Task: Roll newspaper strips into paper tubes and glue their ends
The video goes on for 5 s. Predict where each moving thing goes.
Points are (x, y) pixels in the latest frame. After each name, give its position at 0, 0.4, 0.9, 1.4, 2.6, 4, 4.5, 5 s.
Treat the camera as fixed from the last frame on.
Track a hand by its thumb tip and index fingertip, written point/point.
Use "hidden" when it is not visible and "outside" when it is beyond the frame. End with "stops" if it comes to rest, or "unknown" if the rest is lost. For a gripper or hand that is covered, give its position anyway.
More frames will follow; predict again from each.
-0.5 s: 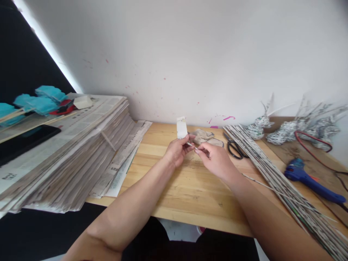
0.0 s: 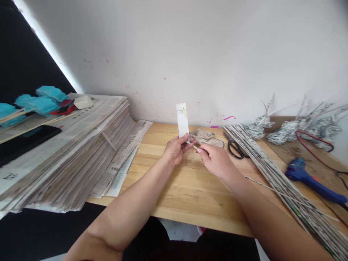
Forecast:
rolled newspaper tube: (247, 178) (249, 178) (246, 175) (252, 182) (243, 171) (253, 183) stops

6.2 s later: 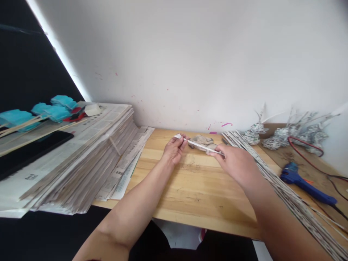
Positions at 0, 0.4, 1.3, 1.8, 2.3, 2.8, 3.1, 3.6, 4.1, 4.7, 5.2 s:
rolled newspaper tube: (214, 152) (239, 193) (239, 214) (234, 216) (232, 217) (231, 217) (232, 217) (232, 217) (231, 216) (234, 222) (233, 217)
blue hot glue gun: (303, 183) (303, 183) (317, 179) (246, 164) (235, 163) (234, 161) (235, 161) (236, 163) (239, 162) (299, 173) (301, 182)
left hand: (184, 138)/(181, 136) (189, 143)/(188, 139) (198, 151)/(199, 145) (204, 156)/(206, 150) (206, 159)/(208, 153) (206, 160)/(209, 153) (206, 160)/(208, 153) (206, 160)/(209, 153) (206, 160)/(209, 153) (205, 159)/(208, 152) (204, 157)/(207, 151)
right hand: (214, 153)/(217, 155) (240, 197)/(243, 203) (304, 180)/(306, 171) (241, 171)/(243, 173) (231, 170)/(238, 175) (230, 169)/(239, 176) (230, 169)/(239, 175) (231, 170)/(241, 177) (236, 168)/(235, 166) (295, 176)/(304, 170) (241, 172)/(240, 170)

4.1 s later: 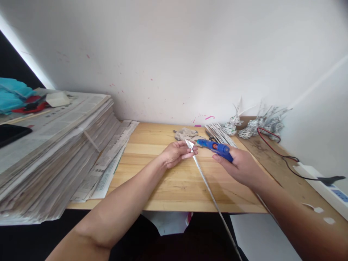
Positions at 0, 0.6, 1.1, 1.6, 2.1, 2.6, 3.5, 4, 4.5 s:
rolled newspaper tube: (213, 197) (215, 201) (214, 198) (214, 192) (217, 191) (218, 190) (220, 189) (220, 191) (217, 192)
blue hot glue gun: (220, 149) (264, 156) (265, 162) stops
left hand: (191, 150)/(194, 144) (190, 149)/(193, 143) (190, 148)/(192, 142) (189, 146)/(191, 138) (189, 145)/(190, 139) (187, 139)/(189, 139) (187, 140)/(186, 139) (187, 141)/(188, 135) (185, 142)/(186, 134)
right hand: (217, 155)/(217, 154) (262, 159)/(267, 153) (221, 158)/(221, 157) (193, 155)/(195, 162) (192, 157)/(197, 162) (195, 154)/(193, 160) (196, 153)/(193, 161) (196, 152)/(194, 159) (193, 154)/(194, 162)

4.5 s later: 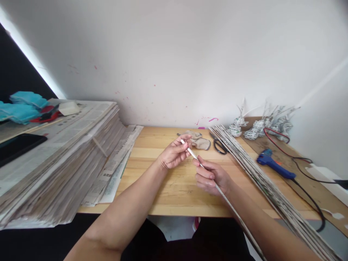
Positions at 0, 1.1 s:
left hand: (189, 145)/(190, 137) (196, 149)/(195, 148)

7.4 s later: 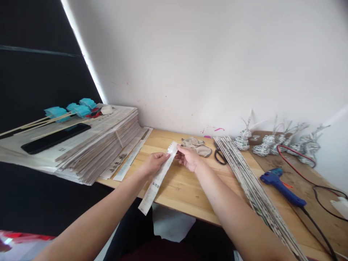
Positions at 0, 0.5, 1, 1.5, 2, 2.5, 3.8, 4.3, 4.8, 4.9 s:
flat newspaper strip: (158, 180) (161, 185) (160, 186) (176, 192) (177, 192) (175, 191) (170, 182) (176, 184) (178, 175) (167, 172)
left hand: (172, 155)/(169, 162) (174, 155)/(171, 156) (170, 155)/(168, 156) (173, 149)/(172, 149) (175, 151)/(173, 147) (169, 148)/(167, 147) (168, 234)/(168, 231) (167, 155)/(166, 153) (175, 131)/(174, 133) (171, 129)/(171, 131)
right hand: (176, 145)/(175, 150) (173, 151)/(175, 155) (175, 151)/(174, 153) (174, 150)/(179, 154) (177, 147)/(176, 150) (178, 147)/(175, 149) (181, 144)/(182, 146) (178, 151)/(181, 154) (184, 144)/(182, 148) (184, 147)/(184, 150)

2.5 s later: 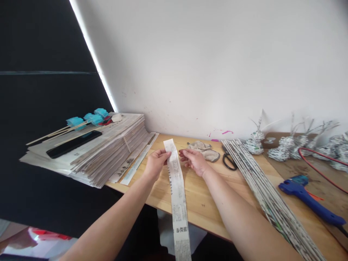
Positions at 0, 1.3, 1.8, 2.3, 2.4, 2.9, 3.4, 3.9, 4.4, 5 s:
flat newspaper strip: (178, 197) (174, 188) (181, 191) (182, 181) (171, 177) (171, 182) (175, 185) (178, 188) stops
beige cloth rag: (204, 151) (204, 151) (204, 151) (204, 151) (204, 151) (204, 151) (204, 151) (203, 149) (201, 146) (195, 141)
left hand: (173, 152)/(171, 151) (172, 245)/(172, 241) (170, 159)/(170, 157) (179, 136)/(178, 138) (175, 134)/(175, 135) (183, 144)/(184, 146) (190, 150)/(191, 151) stops
right hand: (182, 151)/(179, 153) (185, 149)/(186, 150) (182, 156)/(185, 158) (189, 148)/(187, 152) (189, 152)/(189, 155) (190, 158)/(190, 159) (192, 145)/(191, 148) (202, 147)/(203, 150) (198, 150)/(202, 151) (194, 145)/(194, 150)

